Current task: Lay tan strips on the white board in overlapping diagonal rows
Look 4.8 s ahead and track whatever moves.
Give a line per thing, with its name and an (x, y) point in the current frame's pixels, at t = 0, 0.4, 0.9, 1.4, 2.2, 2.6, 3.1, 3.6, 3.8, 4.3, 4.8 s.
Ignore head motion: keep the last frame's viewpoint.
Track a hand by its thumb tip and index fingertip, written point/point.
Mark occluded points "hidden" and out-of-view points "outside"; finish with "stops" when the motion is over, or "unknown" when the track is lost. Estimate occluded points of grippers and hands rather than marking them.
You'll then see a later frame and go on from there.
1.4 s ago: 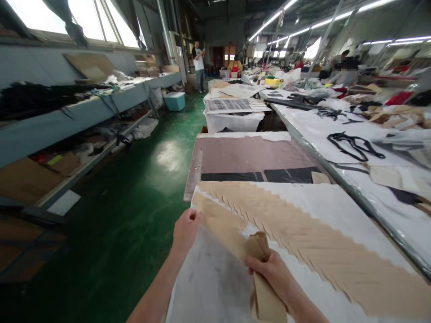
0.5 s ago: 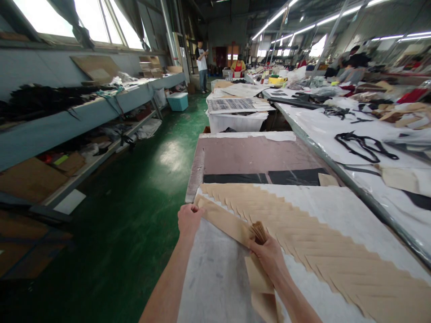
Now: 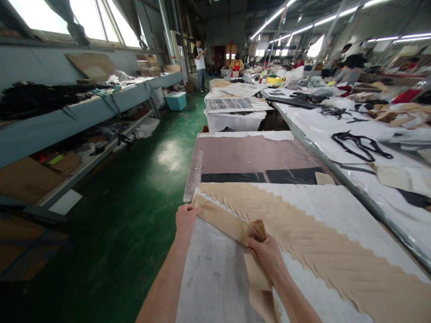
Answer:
bundle of tan strips: (259, 263) (256, 267) (257, 268) (270, 278) (301, 301) (304, 318) outside outside (280, 306) (271, 288) (271, 290)
tan fabric strip: hidden hidden hidden hidden hidden hidden hidden (250, 268) (233, 250) (226, 232) (226, 232)
left hand: (198, 207)/(195, 212) (200, 208)/(193, 205) (205, 215)/(209, 212) (205, 215)/(209, 211) (230, 224)/(209, 208) (242, 238)/(242, 226) (266, 262)/(262, 255) (231, 240)/(226, 250) (207, 224)/(204, 234) (201, 216)/(199, 221) (201, 216)/(199, 221)

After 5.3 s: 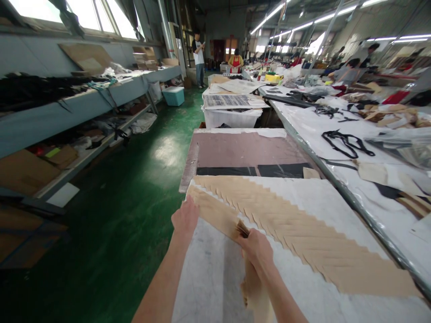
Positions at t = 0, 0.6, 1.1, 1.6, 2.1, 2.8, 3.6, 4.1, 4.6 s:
bundle of tan strips: (251, 267) (269, 285) (265, 291) (256, 270) (258, 270) (257, 270) (275, 286) (265, 286) (251, 284)
tan fabric strip: hidden hidden (243, 256) (220, 227) stops
left hand: (195, 204)/(193, 203) (232, 229)/(233, 225) (230, 234)/(224, 241) (197, 213)/(195, 218) (198, 212)/(195, 218) (197, 213)/(195, 219) (204, 222)/(210, 220) (258, 268)/(251, 262) (229, 247)/(220, 252)
right hand: (240, 236)/(244, 240) (261, 264)/(257, 262) (250, 282)/(244, 269) (243, 242)/(245, 248) (248, 242)/(247, 252) (247, 244)/(246, 249) (266, 263)/(268, 282) (249, 276)/(248, 266) (239, 292)/(236, 272)

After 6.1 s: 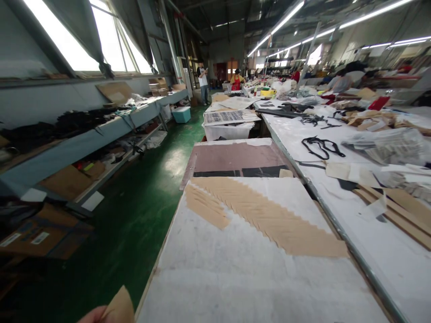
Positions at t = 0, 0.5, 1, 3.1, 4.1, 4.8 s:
bundle of tan strips: hidden hidden hidden (243, 250) (233, 260) (224, 259)
tan fabric strip: hidden hidden (208, 236) (209, 217) stops

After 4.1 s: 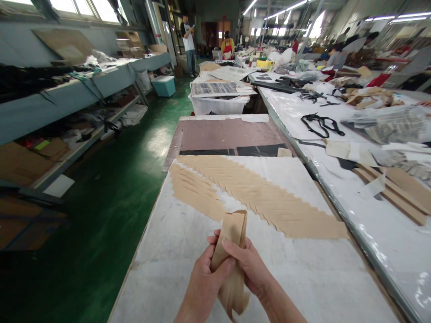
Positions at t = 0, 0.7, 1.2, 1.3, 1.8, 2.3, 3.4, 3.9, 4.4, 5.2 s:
bundle of tan strips: (230, 258) (219, 259) (219, 254) (224, 246) (232, 234) (231, 238) (240, 242) (245, 261) (229, 270) (230, 272)
tan fabric strip: hidden hidden (193, 233) (195, 226) (198, 210) stops
left hand: (231, 257)/(226, 241) (212, 232)/(208, 238) (178, 209)/(178, 215) (178, 206)/(179, 210) (180, 199)/(177, 205) (180, 200)/(177, 206) (182, 202)/(185, 199) (212, 229)/(215, 227) (217, 237)/(211, 245) (218, 237)/(225, 244)
right hand: (226, 240)/(217, 234) (204, 245)/(206, 240) (207, 261)/(207, 257) (213, 242)/(216, 245) (221, 219)/(222, 225) (223, 218)/(224, 226) (234, 226)/(239, 231) (236, 247)/(235, 252) (215, 250)/(216, 251) (222, 250)/(221, 242)

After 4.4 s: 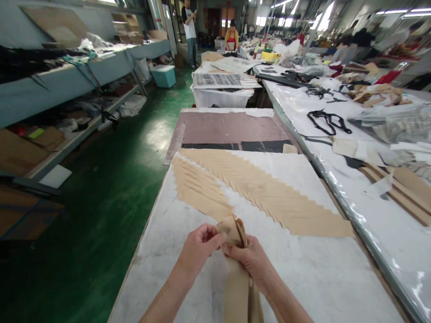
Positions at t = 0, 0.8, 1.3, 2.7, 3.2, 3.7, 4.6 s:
bundle of tan strips: (238, 267) (239, 270) (245, 280) (248, 248) (252, 249) (270, 262) (271, 286)
tan fabric strip: hidden hidden (216, 253) (209, 216) (209, 215) stops
left hand: (225, 233)/(218, 241) (226, 234)/(232, 240) (194, 220)/(195, 221) (186, 202)/(184, 208) (186, 202)/(184, 207) (186, 202)/(182, 203) (219, 237)/(226, 237)
right hand: (224, 247)/(223, 247) (231, 247)/(228, 238) (233, 297)/(228, 285) (235, 226)/(238, 227) (237, 227)/(240, 225) (253, 242)/(256, 236) (260, 256)/(262, 267)

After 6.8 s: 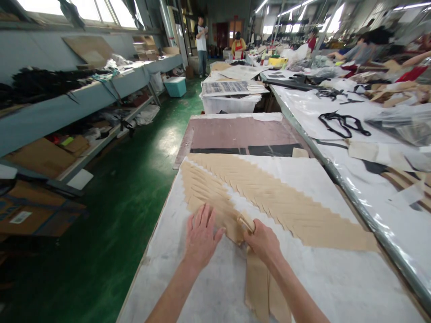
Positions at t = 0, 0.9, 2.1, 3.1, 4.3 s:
bundle of tan strips: (258, 265) (275, 289) (268, 286) (261, 269) (277, 294)
tan fabric strip: hidden hidden (230, 260) (222, 232) (224, 229)
left hand: (222, 229)/(217, 212) (263, 257)/(258, 249) (202, 225)/(202, 231) (199, 213)/(195, 222) (233, 237)/(235, 233)
right hand: (250, 233)/(252, 233) (261, 269)/(255, 261) (254, 299)/(251, 283) (247, 246)/(250, 255) (268, 268)/(266, 275)

